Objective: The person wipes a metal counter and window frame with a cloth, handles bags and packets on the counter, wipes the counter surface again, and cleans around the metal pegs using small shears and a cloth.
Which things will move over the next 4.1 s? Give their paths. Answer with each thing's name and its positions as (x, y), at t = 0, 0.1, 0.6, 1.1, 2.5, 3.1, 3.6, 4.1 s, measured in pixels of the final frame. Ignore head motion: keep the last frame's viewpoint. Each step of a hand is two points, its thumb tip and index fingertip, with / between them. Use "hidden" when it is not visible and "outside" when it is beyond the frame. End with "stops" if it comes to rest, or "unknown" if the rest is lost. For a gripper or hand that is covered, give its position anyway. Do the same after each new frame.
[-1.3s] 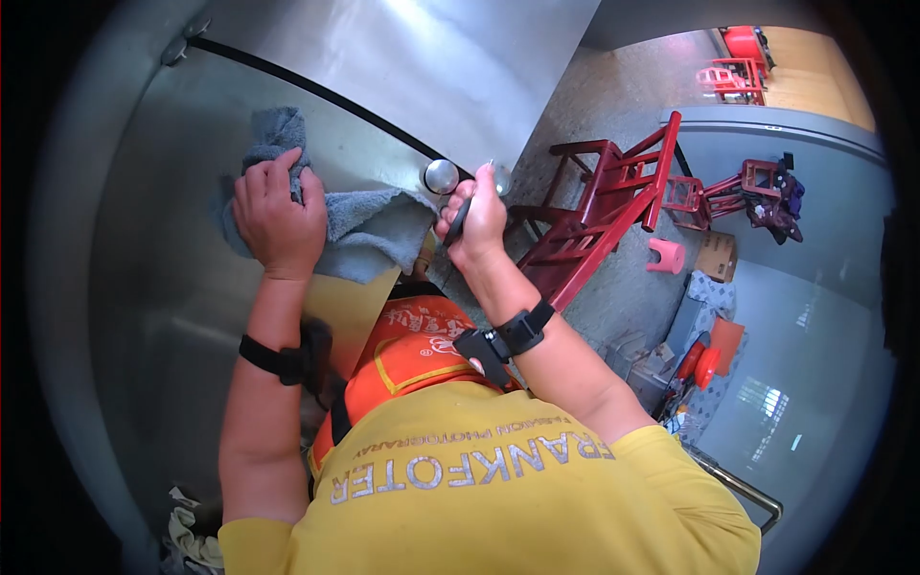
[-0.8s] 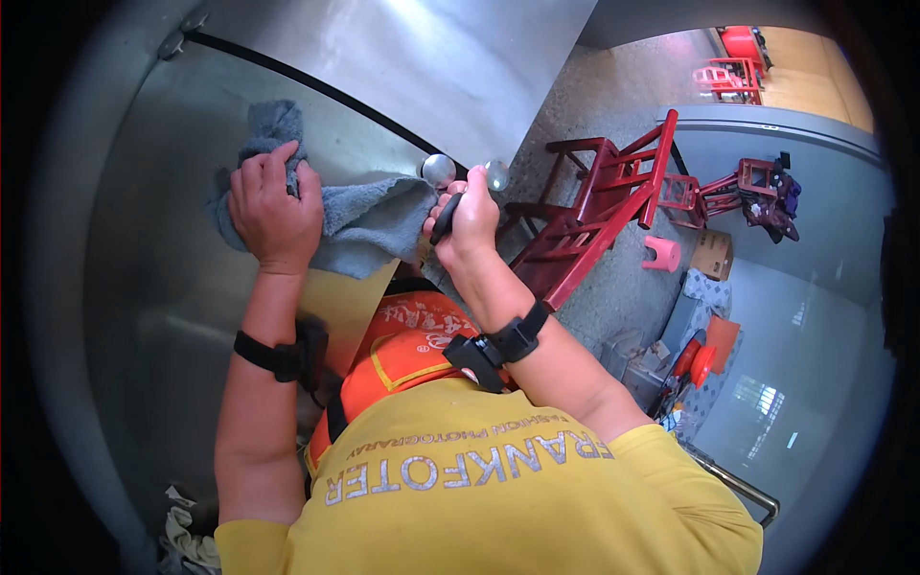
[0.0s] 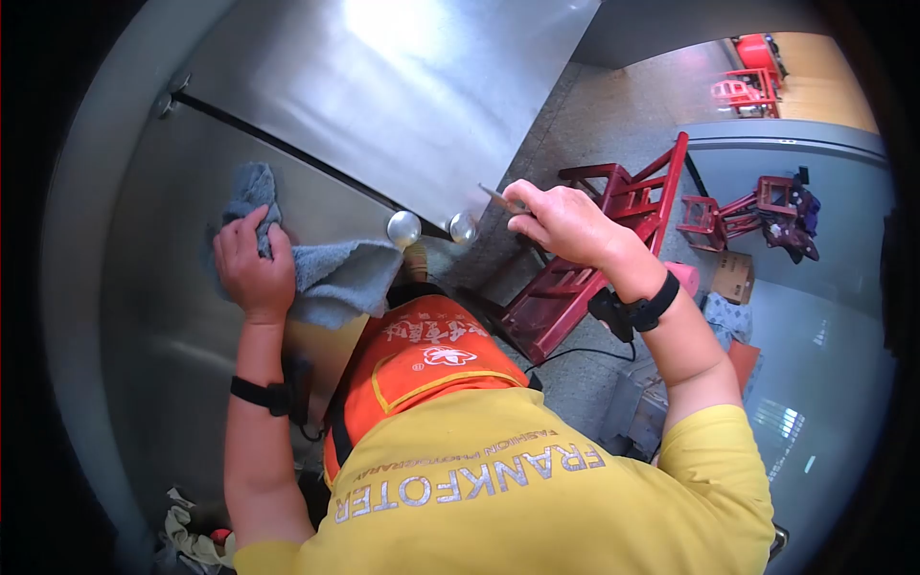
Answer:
blue-gray cloth: (295, 262) (297, 257) (293, 256) (293, 256) (377, 241) (319, 181) (455, 130) (451, 101)
small black-handled shears: (507, 204) (500, 204) (482, 188) (459, 182) (560, 206) (575, 228) (597, 238) (569, 275)
left hand: (269, 228)/(263, 210) (270, 228)/(264, 209) (263, 228)/(252, 210) (262, 228)/(253, 207) (451, 244)/(452, 190) (286, 81)/(265, 70) (524, 138)/(541, 122) (494, 96)/(501, 77)
right hand: (514, 219)/(516, 203) (515, 215)/(518, 204) (495, 184)/(487, 180) (468, 168)/(461, 170) (563, 213)/(557, 201) (577, 234)/(572, 222) (598, 244)/(593, 234) (568, 285)/(569, 273)

